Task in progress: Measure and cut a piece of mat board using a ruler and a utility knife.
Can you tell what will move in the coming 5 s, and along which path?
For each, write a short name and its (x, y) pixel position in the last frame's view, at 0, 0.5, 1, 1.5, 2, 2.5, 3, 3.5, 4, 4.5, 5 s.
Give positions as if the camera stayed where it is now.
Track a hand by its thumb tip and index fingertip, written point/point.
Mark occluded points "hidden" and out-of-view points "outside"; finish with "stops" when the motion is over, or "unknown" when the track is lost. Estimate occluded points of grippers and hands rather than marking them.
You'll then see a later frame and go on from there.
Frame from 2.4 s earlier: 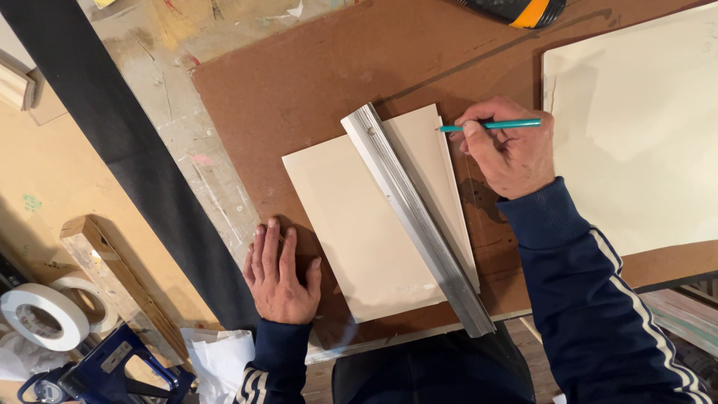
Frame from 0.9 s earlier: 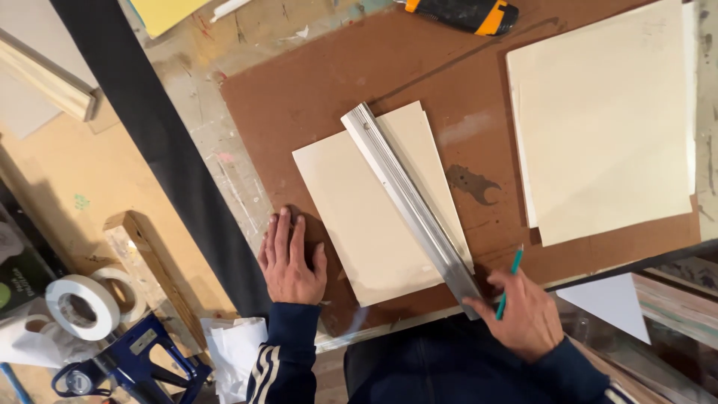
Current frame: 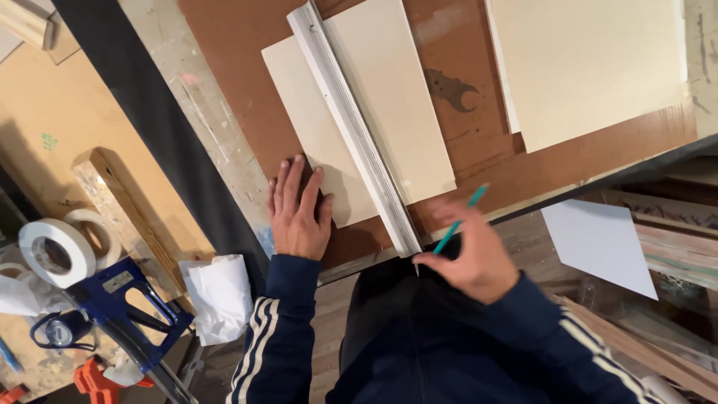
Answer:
teal pencil: (459, 222) (474, 157) (479, 153) (479, 157) (480, 151) (481, 147) (480, 146) (478, 144) (479, 144) (448, 173) (125, 201)
aluminium ruler: (355, 129) (336, 128) (339, 129) (344, 131) stops
small cream mat board stack: (359, 112) (340, 116) (341, 113) (345, 112) (344, 116) (338, 107) stops
left hand: (328, 196)/(319, 169) (425, 198)/(430, 167) (427, 220)/(421, 178) (382, 197)/(345, 145) (409, 190)/(365, 138) (404, 201)/(360, 150) (403, 203)/(364, 153) (403, 202)/(363, 152) (403, 202)/(363, 152) (399, 208)/(378, 170) (156, 215)/(149, 230)
right hand: (423, 251)/(442, 206) (465, 158)/(455, 153) (472, 152)/(474, 148) (477, 160)/(478, 156) (477, 151)/(481, 151) (479, 144)/(484, 148) (474, 144)/(480, 149) (472, 142)/(478, 147) (472, 142)/(478, 147) (436, 181)/(439, 172) (410, 237)/(409, 226)

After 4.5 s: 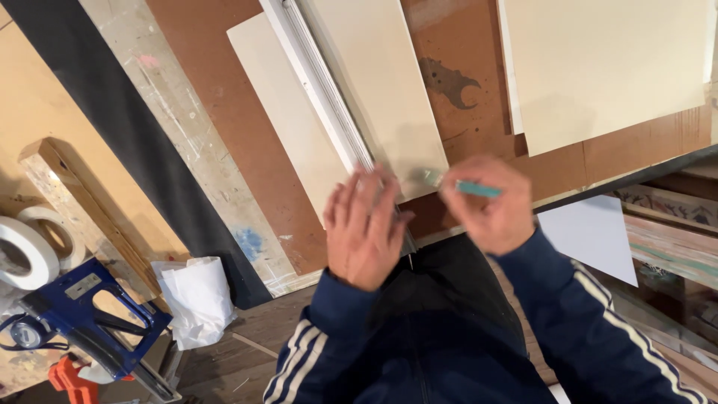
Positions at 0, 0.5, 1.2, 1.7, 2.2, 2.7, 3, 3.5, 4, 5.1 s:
teal pencil: (464, 186) (115, 195) (90, 180) stops
aluminium ruler: (340, 127) (340, 127) (337, 136) (348, 121) (382, 87) (384, 81) (386, 80) (387, 78) (392, 73) (392, 73)
left hand: (407, 213)/(386, 173) (147, 208)/(141, 223) (204, 104)/(179, 76) outside outside (384, 42)/outside (386, 42)/outside (385, 39)/outside (411, 95)/outside (415, 108)/outside
right hand: (448, 188)/(453, 178) (416, 245)/(416, 234) (400, 254)/(423, 241) (414, 241)/(423, 228) (439, 217)/(452, 213) stops

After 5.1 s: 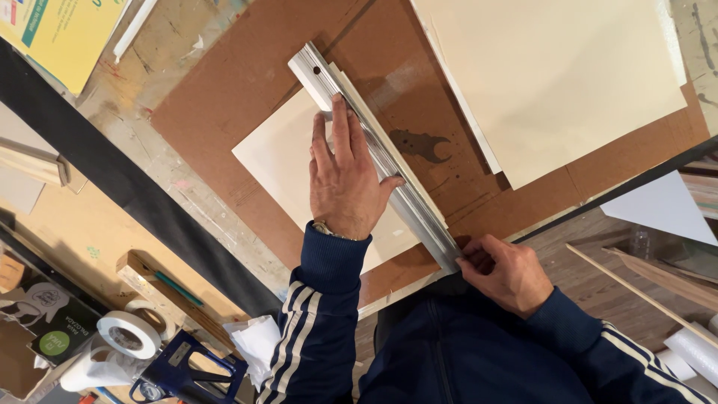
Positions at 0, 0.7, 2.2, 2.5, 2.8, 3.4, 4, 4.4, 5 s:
aluminium ruler: (377, 158) (379, 162) (380, 172) stops
black and yellow utility knife: hidden hidden outside (339, 92) (335, 136) (337, 141) (360, 163) (419, 234) (491, 289)
left hand: (402, 182)/(347, 109) (404, 184)/(348, 111) (400, 205)/(346, 130) (411, 210)/(354, 134) (410, 204)/(369, 129) (415, 211)/(370, 130) (419, 213)/(364, 129) (411, 191)/(358, 127) (427, 206)/(360, 127)
right hand: (462, 265)/(472, 254) (462, 266)/(473, 255) outside (360, 107)/(361, 97) (358, 140)/(343, 100) (357, 147)/(341, 110) (378, 170)/(357, 133) (432, 237)/(415, 202) (503, 304)/(488, 262)

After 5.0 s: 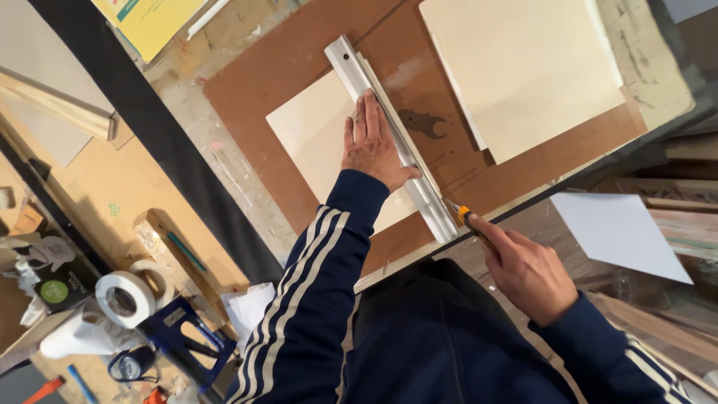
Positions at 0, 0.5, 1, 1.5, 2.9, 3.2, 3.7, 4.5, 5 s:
black and yellow utility knife: (479, 230) (421, 130) (384, 91) (383, 90) (477, 234) (459, 188) (385, 89) (384, 91) (469, 223)
right hand: (486, 250)/(475, 213) (435, 153)/(421, 115) (388, 104)/(381, 71) (388, 105)/(380, 73) (487, 253)/(474, 220) (466, 209)/(459, 174) (389, 105)/(383, 72) (389, 107)/(385, 79) (479, 241)/(470, 211)

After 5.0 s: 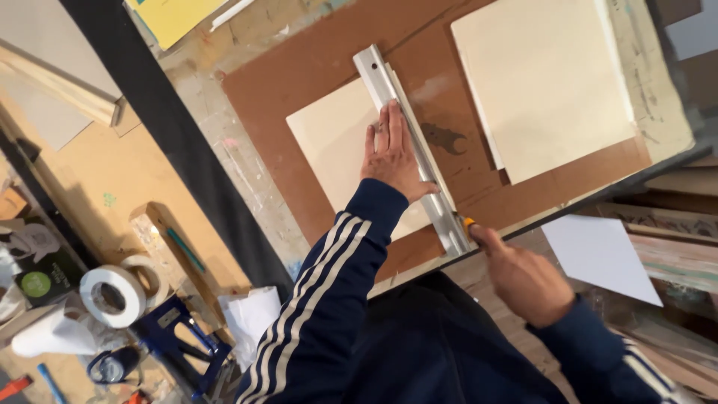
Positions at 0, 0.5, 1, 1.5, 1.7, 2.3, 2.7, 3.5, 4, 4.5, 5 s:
black and yellow utility knife: (481, 240) (442, 157) (405, 98) (405, 97) (406, 102) (477, 234) (474, 199) (402, 92) (404, 103) (481, 238) (464, 174)
right hand: (491, 258)/(482, 229) (445, 174)/(443, 141) (408, 115)/(407, 83) (408, 113)/(406, 87) (407, 114)/(406, 90) (486, 252)/(479, 218) (480, 223)/(474, 184) (404, 108)/(401, 75) (413, 120)/(409, 93) (492, 260)/(481, 224) (472, 193)/(466, 158)

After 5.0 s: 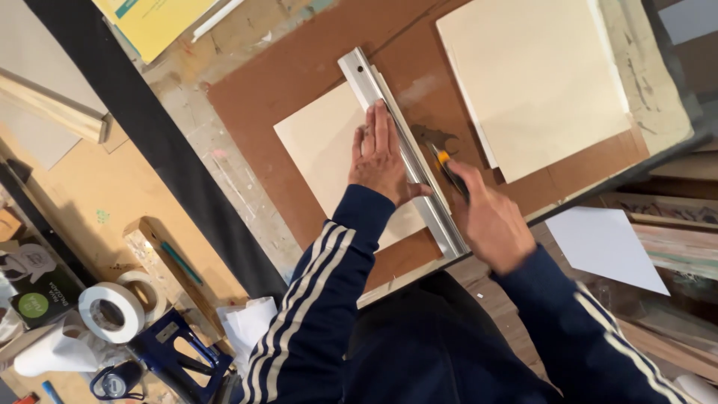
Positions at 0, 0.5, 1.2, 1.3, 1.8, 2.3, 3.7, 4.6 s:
black and yellow utility knife: (455, 178) (393, 99) (407, 127) (425, 163) (465, 234) (477, 232) (398, 101) (416, 144)
right hand: (464, 197)/(456, 162) (396, 117)/(392, 84) (408, 154)/(408, 115) (423, 181)/(425, 150) (477, 257)/(465, 220) (483, 250)/(479, 218) (400, 118)/(398, 84) (408, 177)/(411, 130)

